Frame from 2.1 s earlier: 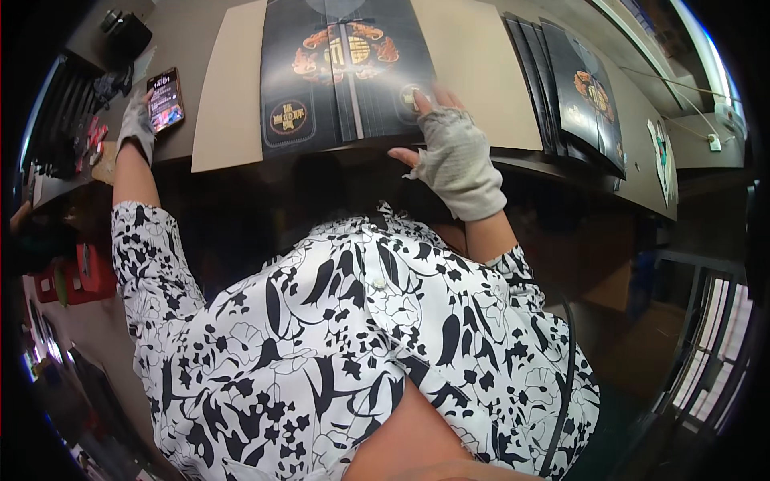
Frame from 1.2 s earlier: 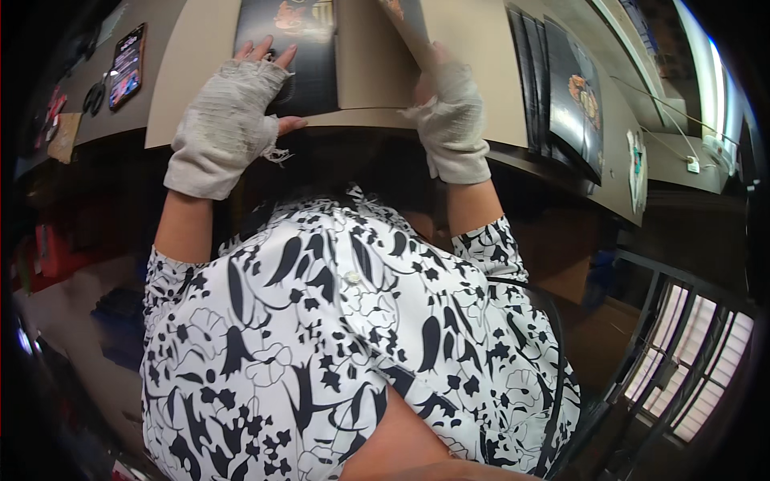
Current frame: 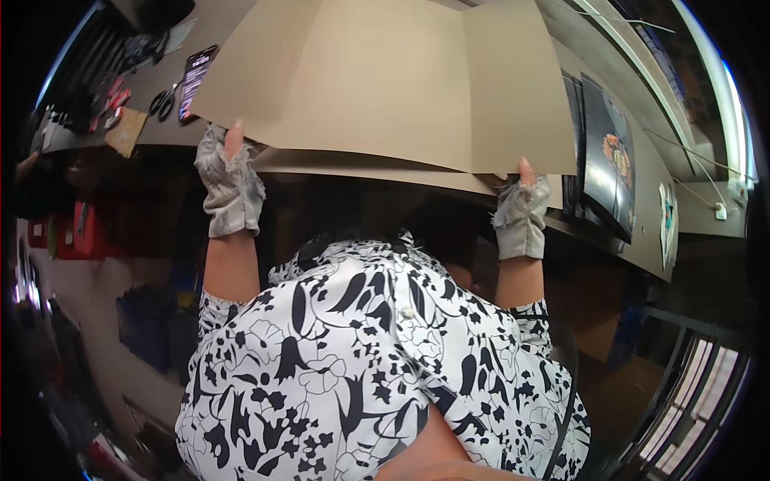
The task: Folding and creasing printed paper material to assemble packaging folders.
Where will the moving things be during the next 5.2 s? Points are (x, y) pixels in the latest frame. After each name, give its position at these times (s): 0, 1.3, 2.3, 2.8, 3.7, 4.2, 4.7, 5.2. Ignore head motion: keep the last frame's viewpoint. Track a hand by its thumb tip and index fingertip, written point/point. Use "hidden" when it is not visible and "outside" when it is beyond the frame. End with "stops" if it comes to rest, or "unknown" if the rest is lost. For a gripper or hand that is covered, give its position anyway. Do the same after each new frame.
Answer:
black printed paper folder with gold emblem: (379, 75) (382, 82) (404, 73) (403, 71) (407, 89) (405, 94) stops
left hand: (239, 115)/(239, 105) (253, 130)/(255, 120) (273, 126)/(269, 104) (290, 105)/(284, 78) (329, 161)/(330, 113) (347, 161)/(358, 125) (364, 166)/(372, 142) (374, 173)/(378, 148)
right hand: (521, 156)/(511, 147) (318, 163)/(313, 158) (382, 100)/(381, 83) (367, 94)/(375, 83) (379, 102)/(383, 94) (378, 113)/(377, 97) (379, 113)/(380, 102) (384, 113)/(377, 96)

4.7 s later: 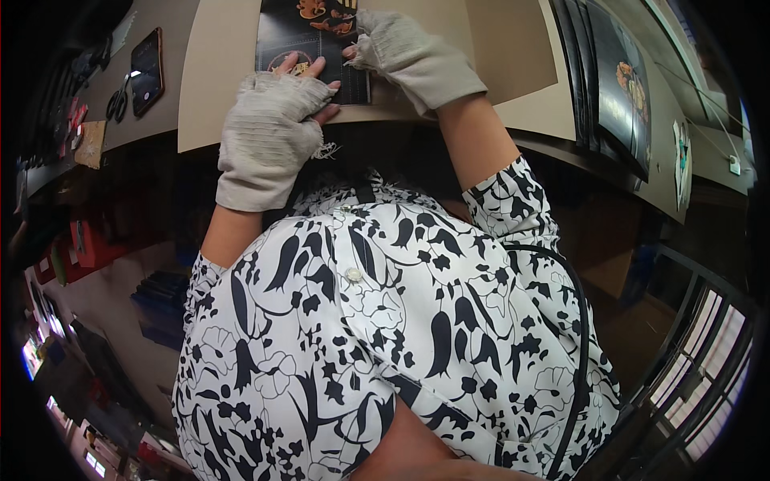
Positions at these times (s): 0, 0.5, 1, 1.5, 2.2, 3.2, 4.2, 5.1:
black printed paper folder with gold emblem: (363, 24) (362, 22) (361, 26) (361, 24) (375, 17) (364, 33) (352, 13) outside
left hand: (327, 108)/(331, 80) (339, 113)/(339, 85) (332, 116)/(338, 93) (348, 133)/(347, 102) (329, 106)/(335, 96) outside (268, 4)/outside unknown
right hand: (342, 47)/(344, 36) (345, 46)/(337, 30) (344, 47)/(338, 28) (362, 23)/(375, 5) (315, 44)/(321, 4) (297, 61)/(311, 12) (280, 81)/(291, 25) (240, 113)/(237, 32)

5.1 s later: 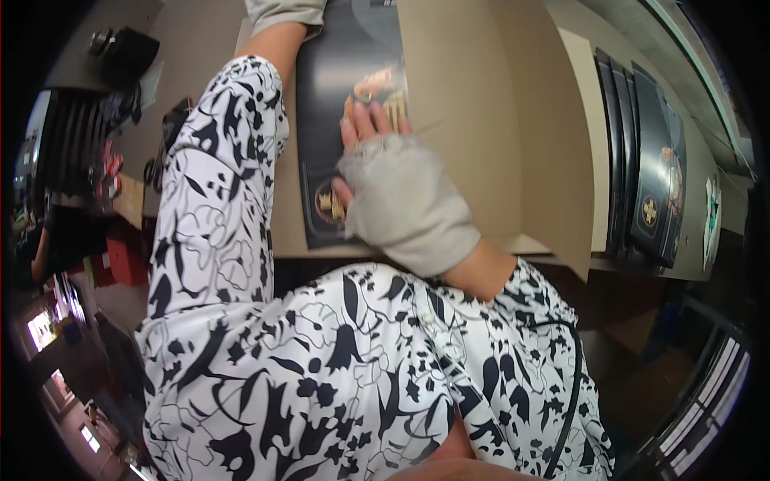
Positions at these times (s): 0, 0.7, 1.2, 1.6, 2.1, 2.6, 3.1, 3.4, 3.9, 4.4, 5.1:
black printed paper folder with gold emblem: (407, 108) (432, 148) (419, 149) (423, 152) (429, 154) (422, 156) (420, 152) (426, 147) (430, 145) (418, 119) (407, 117)
left hand: outside (347, 217)/(336, 179) (392, 172)/(379, 138) (401, 182)/(391, 143) (391, 218)/(406, 170) (383, 231)/(408, 205) (382, 228)/(408, 207) (391, 229)/(412, 213) (403, 215)/(413, 202) (426, 222)/(423, 197) (429, 198)/(421, 163)
right hand: (340, 183)/(350, 119) (386, 209)/(404, 166) (546, 197)/(552, 186) (471, 182)/(483, 140) (462, 187)/(484, 139) (456, 190)/(477, 140) (456, 192)/(474, 142) (458, 199)/(453, 165) (436, 214)/(431, 187) (446, 222)/(433, 192) (445, 211)/(433, 185)

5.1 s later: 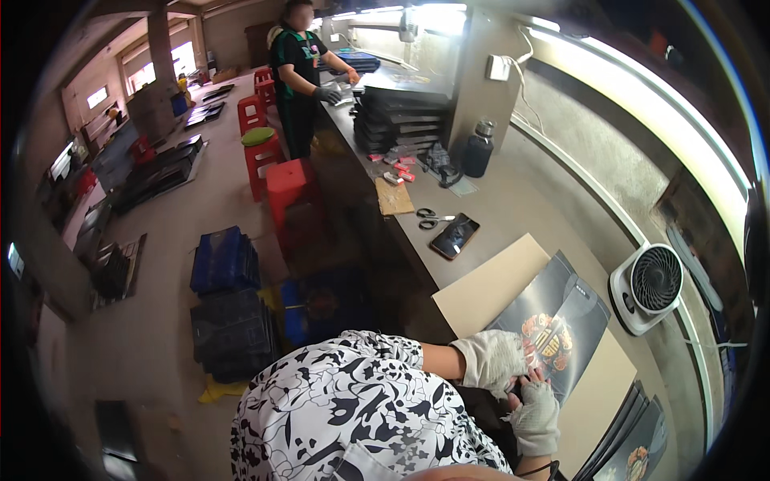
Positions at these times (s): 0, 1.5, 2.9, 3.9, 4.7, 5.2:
black printed paper folder with gold emblem: (549, 327) (536, 329) (540, 335) (538, 336) (529, 338) (531, 347)
left hand: (514, 384)/(529, 361) (487, 388)/(503, 366) (486, 388)/(510, 367) (483, 397)/(506, 373) (479, 390)/(499, 370) (496, 347)/(511, 323)
right hand: (513, 399)/(522, 379) (549, 328)/(564, 313) (540, 366)/(558, 341) (571, 308)/(586, 285) (510, 369)/(535, 350) (509, 367)/(540, 350)

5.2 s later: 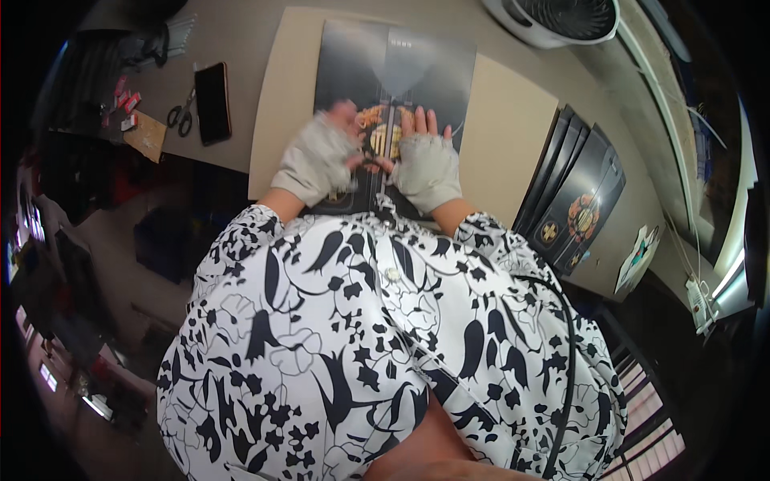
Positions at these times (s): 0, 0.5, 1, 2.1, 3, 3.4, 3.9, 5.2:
black printed paper folder with gold emblem: (390, 118) (385, 131) (376, 129) (385, 124) (389, 126) (383, 133) (386, 134) (414, 125)
left hand: (348, 148)/(345, 111) (326, 117)/(312, 79) (331, 120)/(324, 84) (328, 104)/(319, 65) (330, 89)/(331, 50) (331, 36)/(331, 2) (334, 105)/(321, 63) (346, 183)/(356, 143)
right hand: (380, 157)/(406, 112) (383, 150)/(404, 112) (368, 161)/(392, 113) (361, 182)/(376, 134) (363, 188)/(376, 140) (358, 195)/(372, 148) (364, 178)/(380, 134) (450, 163)/(458, 164)

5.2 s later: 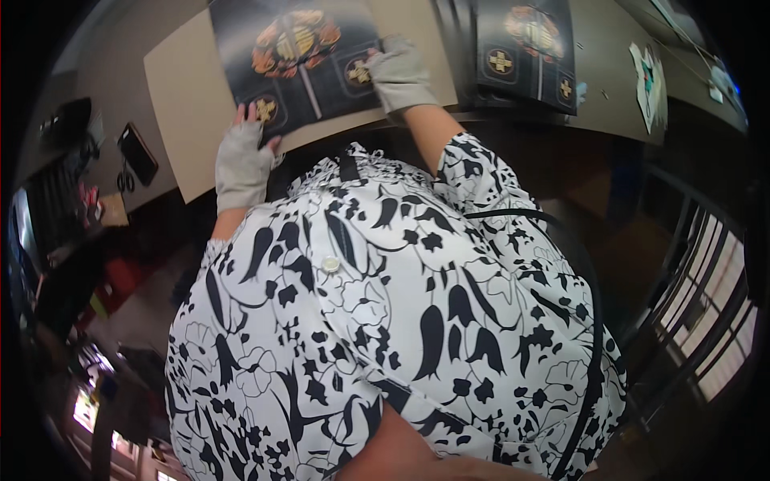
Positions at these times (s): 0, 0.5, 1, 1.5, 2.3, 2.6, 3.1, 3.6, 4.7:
black printed paper folder with gold emblem: (298, 46) (300, 45) (305, 37) (308, 34) (306, 34) (309, 29) (308, 25) (307, 22) outside
left hand: (273, 142)/(252, 105) (270, 129)/(254, 98) (272, 121)/(262, 91) (287, 103)/(283, 72) (300, 115)/(306, 84) (302, 115)/(308, 85) (302, 113)/(307, 84) (309, 118)/(312, 91) (284, 42)/(258, 12)
right hand: (363, 53)/(376, 48) (342, 101)/(349, 47) (349, 87)/(360, 34) (347, 81)/(360, 31) (345, 76)/(360, 29) (346, 81)/(355, 31) (339, 79)/(323, 52) (311, 71)/(304, 39) (313, 73)/(307, 34)

